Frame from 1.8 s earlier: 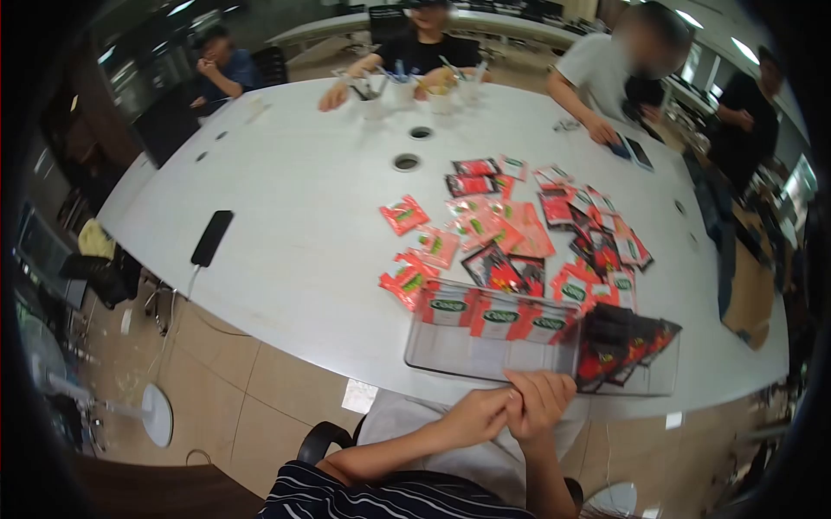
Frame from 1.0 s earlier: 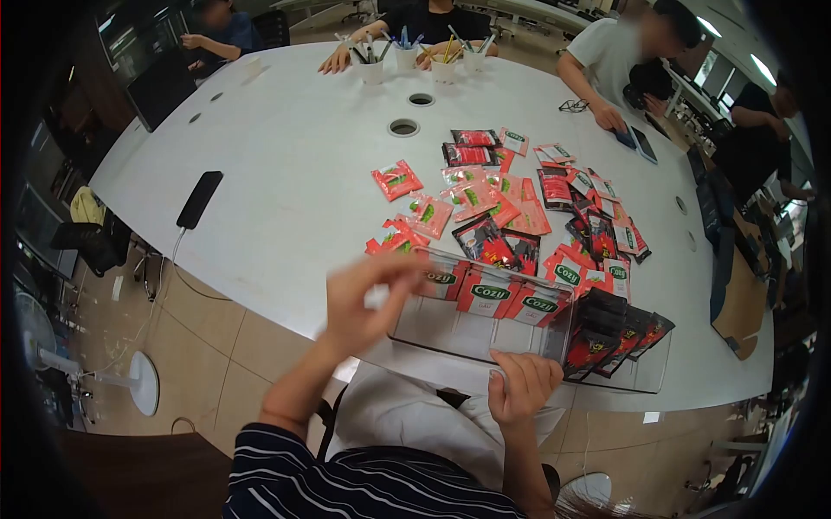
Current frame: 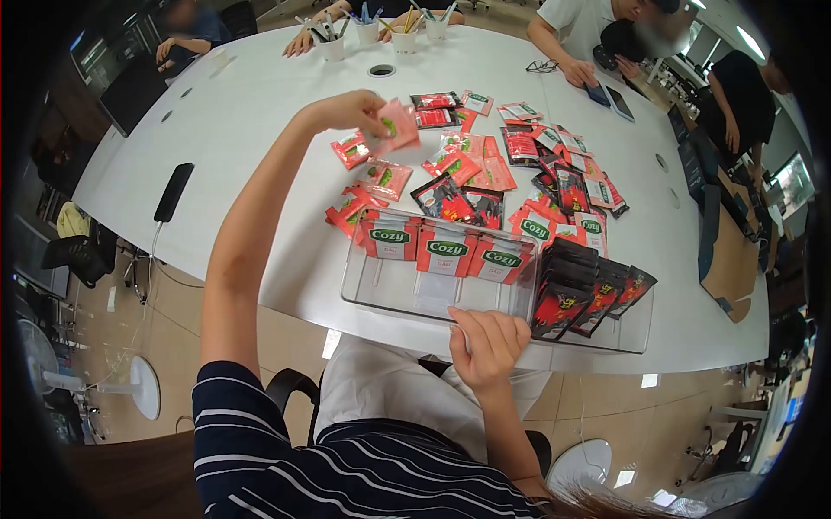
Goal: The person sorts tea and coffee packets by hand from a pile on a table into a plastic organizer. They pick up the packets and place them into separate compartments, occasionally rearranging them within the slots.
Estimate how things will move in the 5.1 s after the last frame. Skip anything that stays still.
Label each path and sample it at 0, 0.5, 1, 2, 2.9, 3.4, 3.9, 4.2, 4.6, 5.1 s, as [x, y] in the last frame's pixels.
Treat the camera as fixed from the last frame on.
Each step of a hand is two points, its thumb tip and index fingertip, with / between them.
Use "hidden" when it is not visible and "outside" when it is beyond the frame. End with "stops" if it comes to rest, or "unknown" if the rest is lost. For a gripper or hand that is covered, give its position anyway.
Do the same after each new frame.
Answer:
pink Cozy tea packet: [384, 179] [399, 173] [414, 303] [380, 247] [388, 242] stops
pink Cozy tea packet: [396, 126] [400, 154] [406, 341] [304, 227] [404, 192] [462, 249] [445, 259] [441, 254] stops
pink Cozy tea packet: [391, 125] [394, 150] [396, 356] [286, 238] [275, 251] [306, 244] [314, 243] [311, 242] [317, 248] [360, 261]
left hand: [381, 136]/[382, 130] [384, 163]/[378, 151] [382, 329]/[391, 328] [289, 241]/[273, 226] [245, 257]/[271, 242] [292, 258]/[300, 231] [278, 251]/[299, 227] [304, 248]/[264, 210] [309, 256]/[275, 218] [341, 280]/[308, 236]
right hand: [454, 325]/[458, 311] [455, 325]/[458, 311] [426, 309]/[424, 256] [387, 258]/[371, 209] [410, 222]/[412, 209] [487, 275]/[474, 262] [449, 282]/[463, 269] [449, 269]/[448, 237] [436, 265]/[445, 230] [379, 282]/[370, 263]

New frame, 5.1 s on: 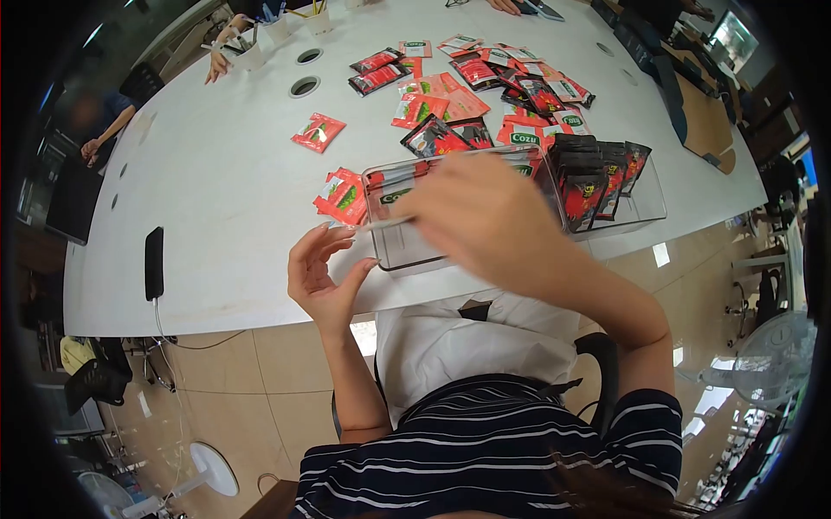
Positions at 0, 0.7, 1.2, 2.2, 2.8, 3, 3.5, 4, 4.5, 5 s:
pink Cozy tea packet: [387, 223] [508, 180] stops
black and red coffee packet: [470, 134] [470, 134] [470, 134] [470, 134] [470, 134] [479, 134] [433, 71] [393, 61] [397, 56] [382, 25]
black and red coffee packet: [434, 139] [434, 139] [434, 139] [434, 139] [446, 137] [445, 143] [392, 71] [365, 65] [370, 62] [355, 37]
black and red coffee packet: [378, 79] [378, 79] [378, 79] [378, 79] [378, 79] [378, 79] [378, 79] [378, 79] [379, 75] [356, 51]
left hand: [372, 253]/[322, 222] [369, 243]/[351, 218] [366, 240]/[351, 218] [351, 224]/[349, 210] [440, 152]/[470, 111] [446, 155]/[466, 119] [398, 69]/[397, 69] [373, 59]/[364, 67] [374, 58]/[368, 61] [357, 39]/[351, 45]
right hand: [424, 228]/[410, 212] [505, 221]/[504, 192] [481, 251]/[470, 201] [685, 194]/[669, 180] [678, 201]/[661, 184] stops

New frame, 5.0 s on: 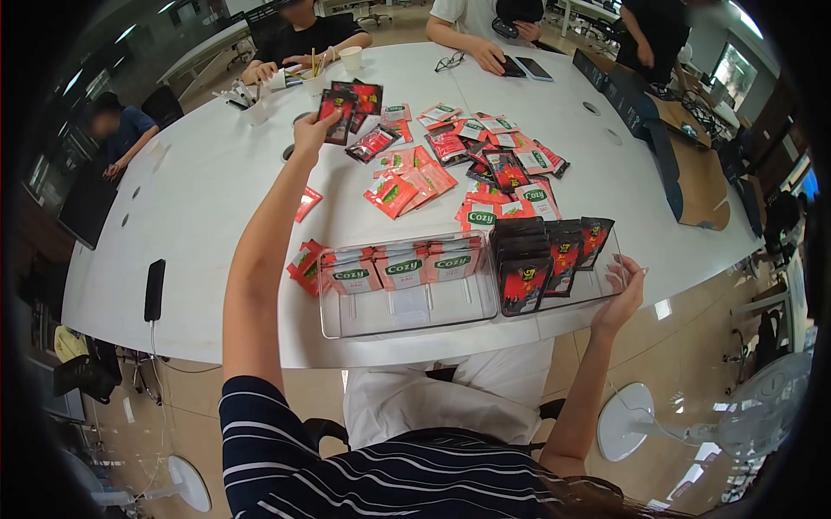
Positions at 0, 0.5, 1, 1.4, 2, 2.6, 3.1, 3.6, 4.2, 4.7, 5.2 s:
black and red coffee packet: [362, 99] [294, 236] [533, 349] [600, 269] [595, 263] [596, 240] [584, 249] [591, 251] [591, 251] hidden hidden
black and red coffee packet: [340, 108] [264, 256] [491, 369] [482, 334] [466, 329] [477, 325] [457, 329] [480, 335] [626, 255] [594, 258] [596, 247]
black and red coffee packet: [336, 125] [252, 279] [477, 384] [451, 362] [444, 352] [446, 354] [446, 345] [443, 349] [426, 346] [438, 346] [437, 339]
left hand: [339, 112]/[335, 117] [257, 286]/[253, 274] [463, 377]/[465, 369] [438, 351]/[439, 348] [437, 345]/[435, 340] [441, 345]/[435, 341] [438, 344]/[436, 337] [456, 350]/[446, 339] [423, 353]/[417, 334] [434, 346]/[426, 334] [439, 342]/[434, 331]
right hand: [640, 272]/[623, 257] [569, 339]/[568, 318] [531, 349]/[542, 335] [616, 268]/[619, 256] [568, 288]/[563, 213] [560, 279]/[560, 225] [568, 276]/[562, 215] [525, 341]/[520, 322] [638, 258]/[649, 252] [569, 281]/[561, 224] [560, 289]/[554, 218]

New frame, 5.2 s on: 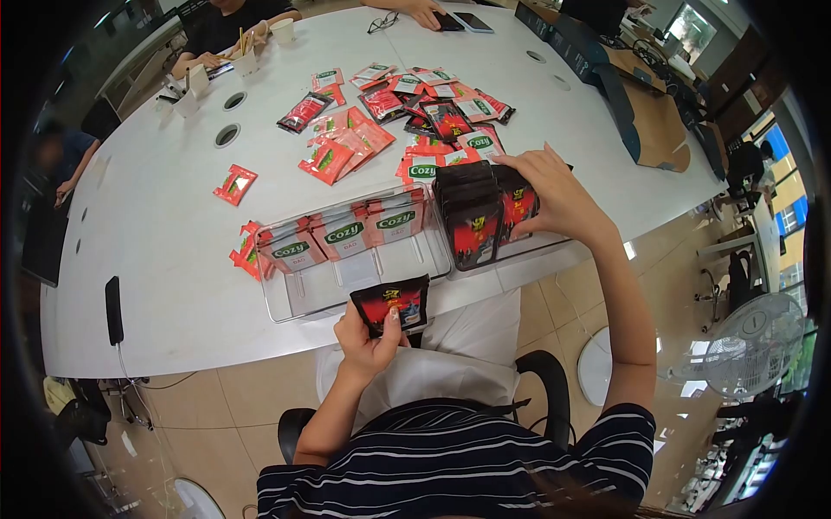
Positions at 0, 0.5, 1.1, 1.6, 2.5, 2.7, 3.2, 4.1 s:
black and red coffee packet: [392, 306] [412, 295] [430, 304] [562, 196] [548, 193] [544, 188] [554, 185] [554, 185]
left hand: [392, 309]/[386, 298] [412, 316]/[400, 299] [418, 320]/[419, 298] [423, 315]/[426, 296] [425, 314]/[428, 297] [423, 313]/[426, 298] [380, 317]/[390, 299] [321, 159]/[322, 145]
right hand: [518, 236]/[502, 161] [517, 227]/[500, 160] [464, 295]/[456, 270] [576, 203]/[579, 181] [515, 241]/[513, 165] [516, 238]/[510, 161] [621, 217]/[601, 190] [607, 212]/[585, 196]

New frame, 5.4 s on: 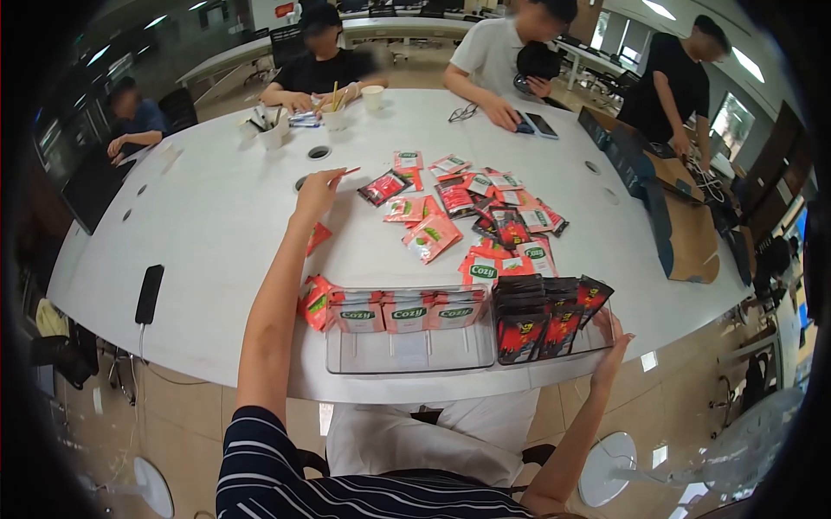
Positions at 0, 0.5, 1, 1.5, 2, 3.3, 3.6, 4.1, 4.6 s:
red Cozy tea packet: [340, 174] [338, 188] [315, 227] [296, 254] [316, 278] [470, 409] [266, 351] [288, 322] [312, 312]
red Cozy tea packet: [318, 236] [318, 236] [325, 236] [303, 262] [316, 294] [475, 431] [303, 377] [322, 340] [352, 332]
red Cozy tea packet: [316, 302] [316, 302] [316, 302] [316, 302] [331, 290] [470, 438] [606, 371] [612, 337] [626, 328]
left hand: [339, 178]/[344, 170] [326, 189]/[333, 187] [316, 244]/[304, 232] [288, 288]/[305, 259] [314, 310]/[311, 293] [472, 448]/[481, 422] [306, 377]/[285, 353] [339, 349]/[306, 316] [360, 351]/[331, 312]
right hand: [632, 332]/[604, 310] [630, 329]/[602, 309] [631, 333]/[602, 311] [625, 331]/[601, 312] [629, 330]/[602, 310] [469, 442]/[498, 429] [604, 379]/[614, 369] [613, 350]/[617, 342] [626, 341]/[628, 334]

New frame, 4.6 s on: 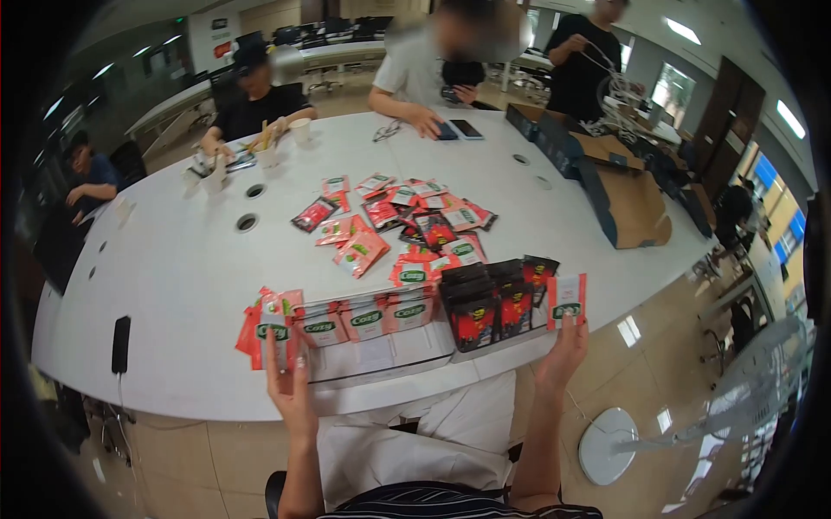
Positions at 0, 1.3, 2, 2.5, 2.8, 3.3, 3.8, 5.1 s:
red Cozy tea packet: [253, 332] [236, 335] [232, 337] [228, 348] [239, 364] [243, 358] [245, 356] [242, 348]
red Cozy tea packet: [274, 337] [258, 343] [253, 347] [256, 346] [265, 360] [312, 289] [363, 281] [363, 323]
red Cozy tea packet: [566, 301] [327, 338] [323, 330] stops
left hand: [300, 363]/[270, 331] [256, 350]/[244, 338] [242, 353]/[241, 341] [246, 355]/[239, 344] [256, 365]/[247, 355] [228, 363]/[229, 345] [235, 360]/[229, 344] [247, 355]/[243, 345]
right hand: [569, 314]/[570, 307] [333, 346]/[332, 332] [335, 337]/[322, 290] [311, 339]/[303, 297] [272, 369]/[269, 345] [344, 289]/[337, 275] [398, 290]/[392, 272] [366, 310]/[362, 303]

